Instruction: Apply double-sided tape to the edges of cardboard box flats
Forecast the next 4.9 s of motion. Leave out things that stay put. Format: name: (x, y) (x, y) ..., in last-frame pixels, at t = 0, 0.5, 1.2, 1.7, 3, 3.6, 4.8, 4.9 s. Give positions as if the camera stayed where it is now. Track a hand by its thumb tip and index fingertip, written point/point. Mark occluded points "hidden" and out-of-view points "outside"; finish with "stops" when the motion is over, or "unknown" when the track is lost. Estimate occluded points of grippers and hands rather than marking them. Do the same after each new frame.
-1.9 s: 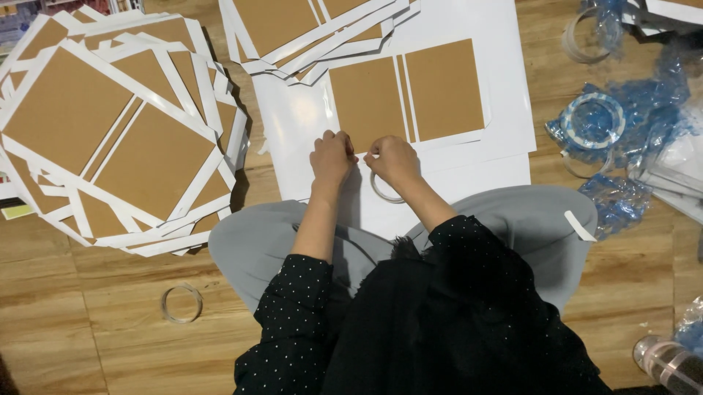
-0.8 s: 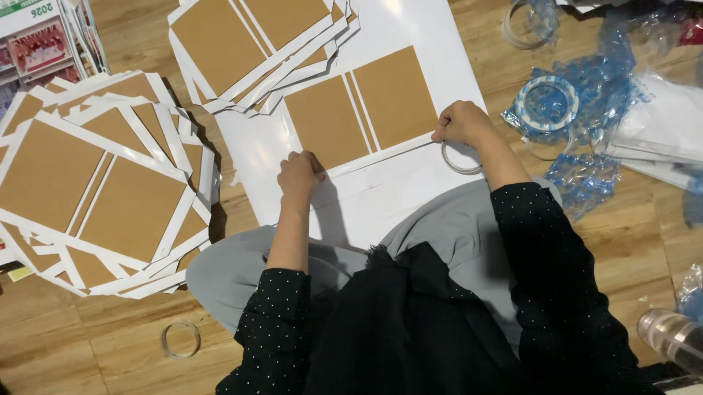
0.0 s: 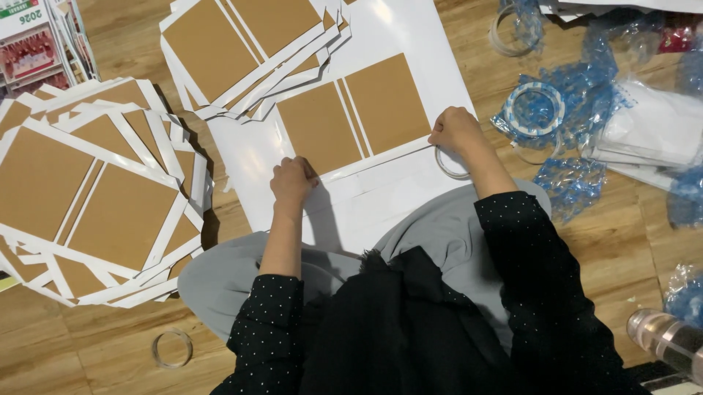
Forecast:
thin roll of double-sided tape: (455, 159) (454, 160) (452, 160) hidden hidden (443, 164) (436, 174) (433, 172)
left hand: (314, 182)/(305, 174) (314, 182)/(306, 174) (307, 182)/(301, 170) (419, 184)/(414, 152) (339, 206)/(311, 187) (416, 181)/(415, 145) (408, 167)/(408, 154) (409, 167)/(410, 152)

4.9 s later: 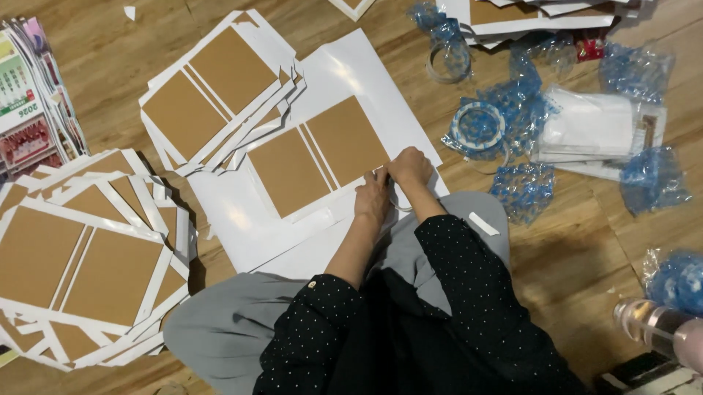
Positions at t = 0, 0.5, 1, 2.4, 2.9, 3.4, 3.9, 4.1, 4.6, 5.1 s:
brown cardboard flat with white borders: (317, 157) (319, 156) (321, 157) (319, 157) (320, 157) (320, 157) (321, 159) (323, 165) (325, 174) (311, 165)
thin roll of double-sided tape: (403, 195) (403, 196) (405, 198) (404, 201) (401, 204) (402, 202) (403, 203) (402, 203) (403, 204) (400, 210)
left hand: (381, 194)/(380, 180) (377, 191)/(382, 174) (379, 190)/(385, 174) (380, 197)/(388, 178) (382, 207)/(387, 182) (289, 175)/(263, 167) (262, 174)/(239, 176) (261, 179)/(248, 181) (297, 213)/(285, 204) (255, 197)/(245, 187)
right hand: (391, 159)/(400, 164) (387, 163)/(401, 166) (393, 168)/(404, 167) (391, 160)/(410, 150) (380, 163)/(389, 149) (374, 166)/(390, 151) (376, 168)/(392, 151) (376, 168)/(392, 151) (376, 171)/(391, 153) (370, 181)/(375, 175)

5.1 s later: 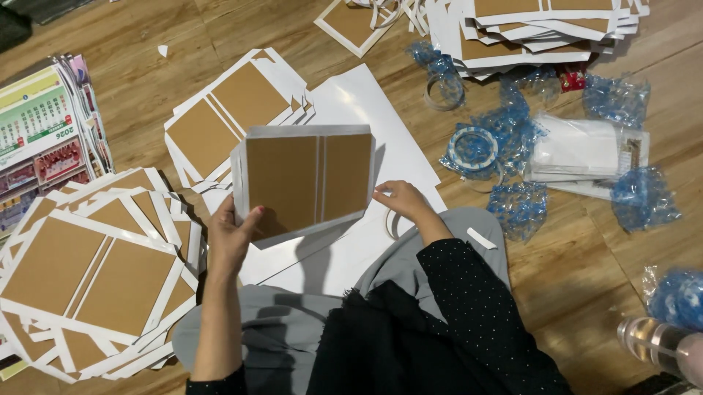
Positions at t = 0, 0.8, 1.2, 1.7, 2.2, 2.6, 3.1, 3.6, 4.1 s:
brown cardboard flat with white borders: (319, 179) (293, 184) (290, 177) (298, 181) (298, 181) (298, 181) (297, 175) stops
left hand: (267, 206)/(258, 196) (242, 167)/(238, 155) (237, 157)/(237, 142) (253, 165)/(248, 139) (306, 222)/(309, 201) (319, 251)/(321, 229) (320, 254)/(322, 225) stops

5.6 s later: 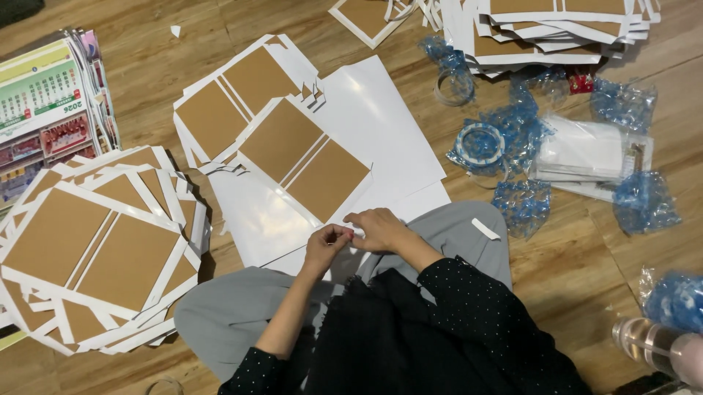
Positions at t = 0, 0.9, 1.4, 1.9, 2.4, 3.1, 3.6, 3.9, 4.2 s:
thin roll of double-sided tape: (362, 238) (349, 219) (366, 227) (377, 239) (378, 237) (375, 226) (376, 231) (373, 229) (354, 229)
left hand: (353, 234)/(352, 232) (337, 213)/(332, 205) (343, 216)/(339, 219) (349, 245)/(349, 235) (337, 238)/(329, 228) (328, 237)/(311, 226) (323, 236)/(300, 227) (312, 231)/(296, 218) (302, 220)/(301, 213)
right hand: (353, 238)/(347, 223) (346, 230)/(334, 202) (347, 215)/(348, 209) (356, 229)/(360, 225) (361, 219)/(363, 217) (358, 207)/(364, 204) (359, 215)/(364, 212) (355, 213)/(359, 209) (328, 224)/(333, 219)

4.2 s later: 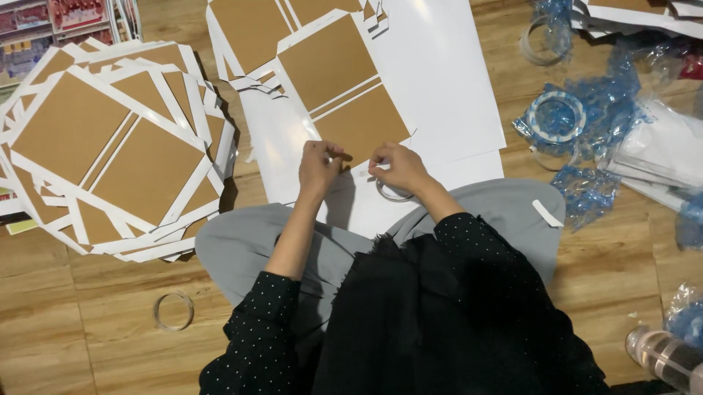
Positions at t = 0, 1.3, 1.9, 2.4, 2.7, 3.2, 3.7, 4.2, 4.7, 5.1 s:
thin roll of double-sided tape: (395, 183) (387, 188) (386, 190) (391, 183) (421, 162) (437, 159) (435, 164) stops
left hand: (339, 162)/(339, 153) (347, 177)/(346, 165) (353, 178)/(346, 164) (353, 176)/(343, 160) (351, 177)/(341, 157) (354, 178)/(342, 159) (353, 176)/(344, 161) (352, 177)/(343, 161) (353, 177)/(343, 160) (351, 176)/(355, 157)
right hand: (368, 172)/(374, 167) (365, 170)/(367, 171) (363, 172)/(367, 173) (367, 174)/(367, 168) (390, 160)/(394, 152) (410, 148)/(414, 144) (417, 143)/(417, 141) stops

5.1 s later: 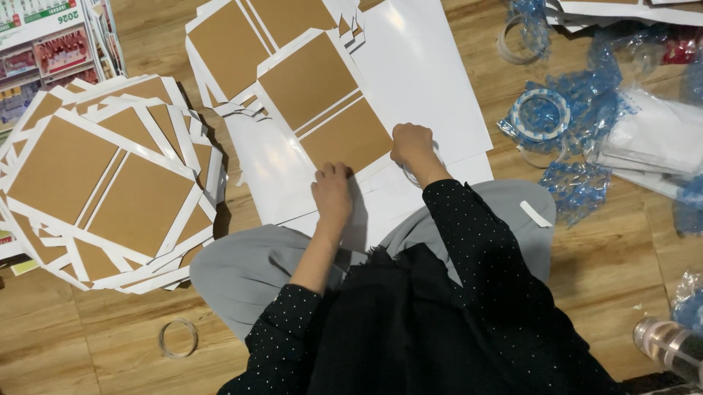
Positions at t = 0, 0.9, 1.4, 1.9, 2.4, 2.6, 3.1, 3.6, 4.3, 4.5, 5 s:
brown cardboard flat with white borders: (328, 113) (326, 112) (326, 113) (326, 112) (325, 112) (325, 112) (325, 114) (328, 113) (332, 105) (351, 109) (351, 110)
thin roll of double-sided tape: (418, 169) (409, 179) (401, 186) (410, 187) (415, 190) (413, 191) (406, 196) (405, 187) (407, 194) (411, 205) (401, 199)
left hand: (338, 191)/(341, 171) (376, 176)/(384, 161) (372, 178)/(384, 160) (376, 178)/(386, 158) (374, 179)/(387, 155) (378, 182)/(389, 156) (336, 172)/(323, 153) (296, 147)/(283, 146) (309, 143)/(290, 131) (305, 120)/(296, 93) (362, 145)/(356, 119)
right hand: (402, 151)/(401, 145) (398, 149)/(403, 148) (396, 152)/(403, 153) (407, 155)/(412, 157) (414, 153)/(421, 152) (407, 154)/(416, 154) (388, 158)/(401, 154) (388, 154)/(399, 149) (386, 164)/(397, 160) (384, 184)/(393, 178) (387, 169)/(391, 164)

